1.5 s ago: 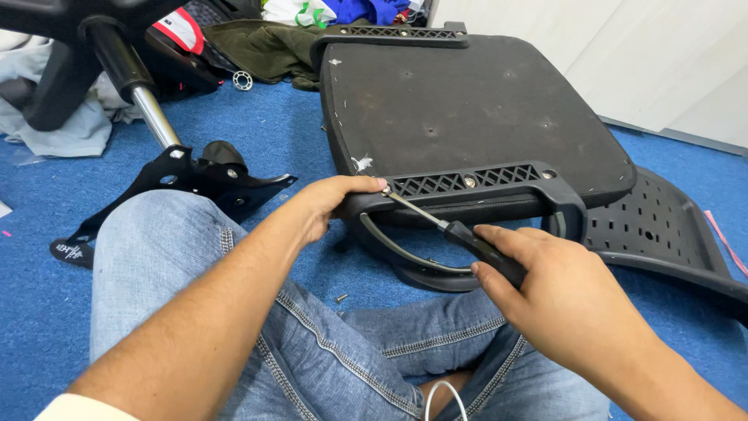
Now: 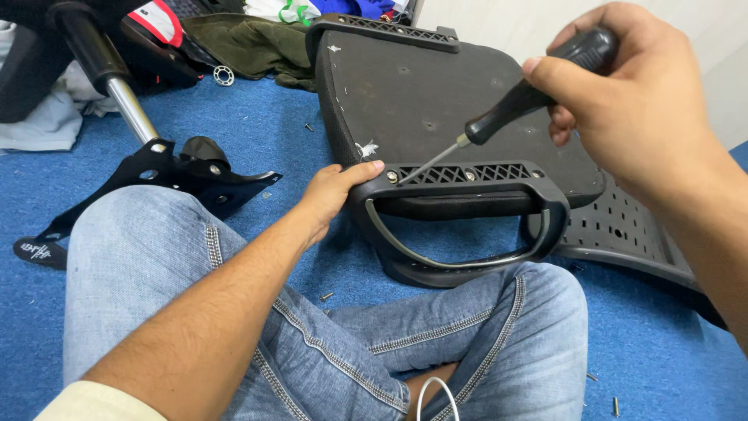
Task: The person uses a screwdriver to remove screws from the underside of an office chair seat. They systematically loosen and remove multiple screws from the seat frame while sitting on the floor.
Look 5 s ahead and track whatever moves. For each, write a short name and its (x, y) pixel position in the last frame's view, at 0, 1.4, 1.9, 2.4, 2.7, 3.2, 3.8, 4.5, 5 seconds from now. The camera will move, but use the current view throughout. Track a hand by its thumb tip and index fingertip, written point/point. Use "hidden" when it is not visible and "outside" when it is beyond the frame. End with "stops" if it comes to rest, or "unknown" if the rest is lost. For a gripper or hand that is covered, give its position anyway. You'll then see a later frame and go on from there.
black-handled screwdriver: (497, 119) (454, 93) (431, 83) (427, 85) (411, 92) (455, 90) (457, 99) (458, 106) (457, 109)
black chair seat with armrests: (450, 129) (446, 128) (444, 127) (438, 126) (431, 129) stops
right hand: (531, 63)/(551, 57) (464, 37)/(493, 47) (424, 26)/(472, 29) (413, 45)/(462, 37) (415, 67)/(431, 48) (509, 78)/(479, 51) (501, 89)/(472, 66) (469, 75)/(489, 77) (484, 102)/(506, 85)

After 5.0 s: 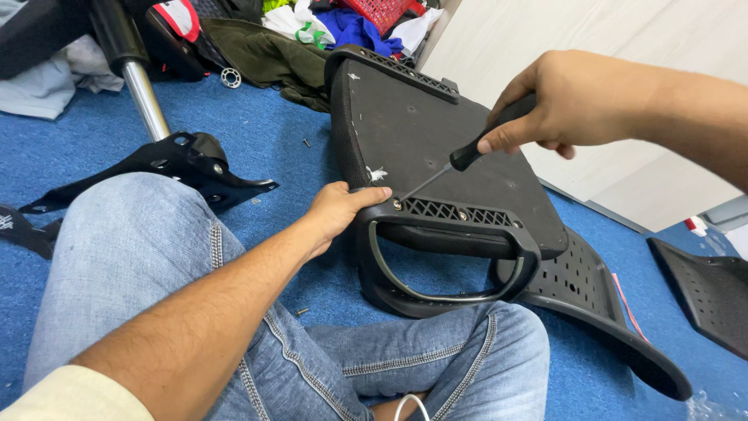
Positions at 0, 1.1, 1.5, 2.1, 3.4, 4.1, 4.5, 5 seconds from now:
right hand: (499, 151)/(518, 140) (484, 135)/(505, 145) (490, 150)/(474, 133) (504, 137)/(514, 123) (498, 151)/(500, 124) (487, 146)/(500, 131) (495, 181)/(451, 134) (495, 149)/(505, 140)

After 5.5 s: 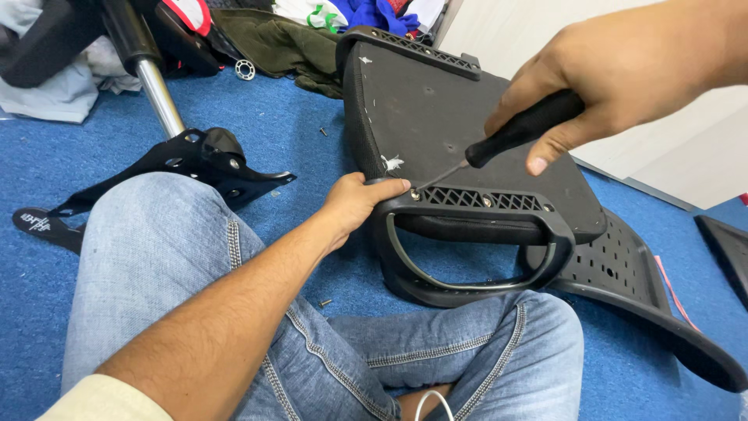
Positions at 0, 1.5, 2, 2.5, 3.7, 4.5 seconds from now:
black-handled screwdriver: (493, 145) (477, 129) (475, 130) (487, 134) (488, 137) (480, 136)
right hand: (531, 172)/(495, 134) (480, 86)/(529, 104) (495, 145)/(473, 129) (500, 85)/(535, 114) (492, 112)/(532, 126) (499, 128)/(487, 88)

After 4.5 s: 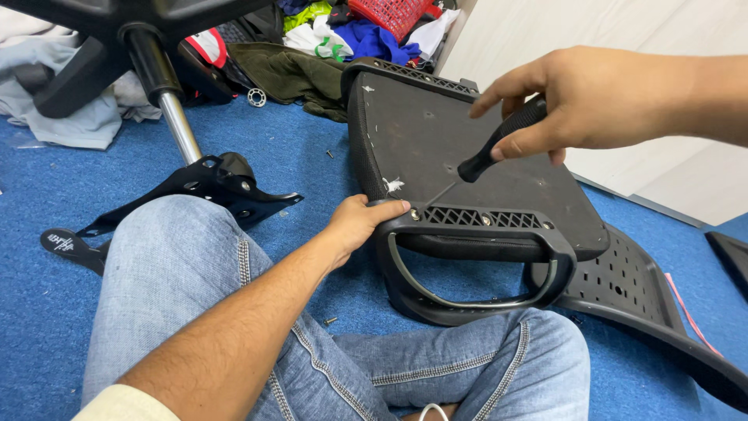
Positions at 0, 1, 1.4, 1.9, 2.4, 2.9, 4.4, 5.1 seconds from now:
black-handled screwdriver: (480, 163) (480, 164) (483, 168) (478, 178) (500, 179) (476, 177) (491, 163) (492, 167)
right hand: (497, 155)/(486, 118) (496, 152)/(493, 122) (509, 166)/(513, 145) (490, 155)/(465, 138) (511, 172)/(546, 181) (530, 183)/(500, 158) (504, 145)/(511, 102) (529, 170)/(517, 145)

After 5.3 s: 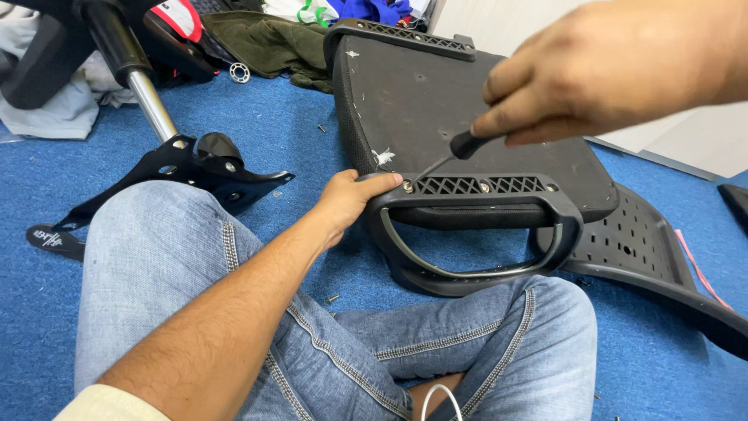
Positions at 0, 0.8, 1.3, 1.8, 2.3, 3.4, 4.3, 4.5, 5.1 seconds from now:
black-handled screwdriver: (472, 140) (506, 194) (498, 202) (484, 243) (486, 216) (438, 292) (461, 275) (470, 262) (507, 242)
silver screw: (408, 187) (409, 185) (409, 186) (409, 184) (412, 186) (319, 164) stops
left hand: (396, 176)/(387, 186) (396, 176)/(387, 185) (397, 177)/(389, 184) (399, 176)/(392, 183) (399, 176)/(392, 183) (398, 174)/(396, 187) (359, 149)/(343, 159) (370, 161)/(326, 133) (425, 190)/(415, 208)
right hand: (515, 151)/(475, 135) (541, 218)/(528, 179) (514, 231)/(510, 183) (502, 292)/(495, 239) (513, 248)/(509, 226) (447, 341)/(452, 296) (468, 297)/(446, 286) (485, 302)/(477, 276) (522, 283)/(531, 259)

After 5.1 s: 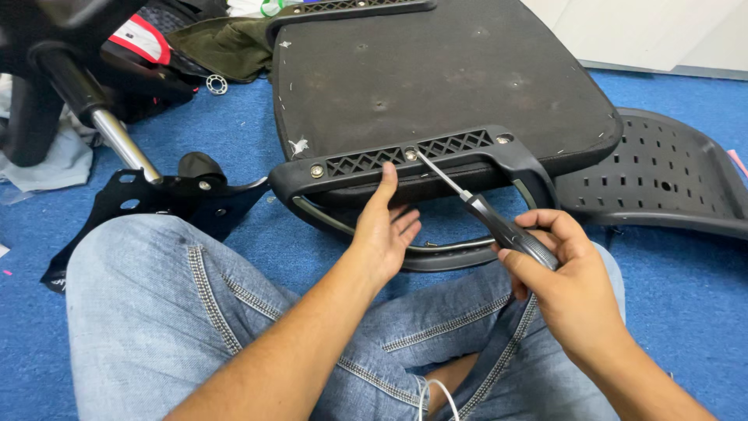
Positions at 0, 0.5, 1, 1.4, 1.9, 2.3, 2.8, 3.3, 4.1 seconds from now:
black-handled screwdriver: (484, 212) (487, 202) (463, 185) (479, 137) (465, 80) (462, 78) (432, 72) (425, 66) (403, 53)
black chair seat with armrests: (431, 103) (432, 102) (412, 108) (398, 106) (388, 106) (390, 105) stops
left hand: (392, 170)/(398, 190) (397, 157)/(397, 166) (362, 159)/(370, 169) (348, 167)/(360, 185) (347, 164)/(370, 185) (380, 173)/(373, 181) (373, 168)/(370, 178) stops
right hand: (506, 255)/(516, 225) (507, 231)/(513, 206) (494, 205)/(496, 186) (510, 100)/(510, 119) (495, 3)/(495, 27) (498, 7)/(498, 32) (450, 5)/(457, 28) outside/(449, 19) outside

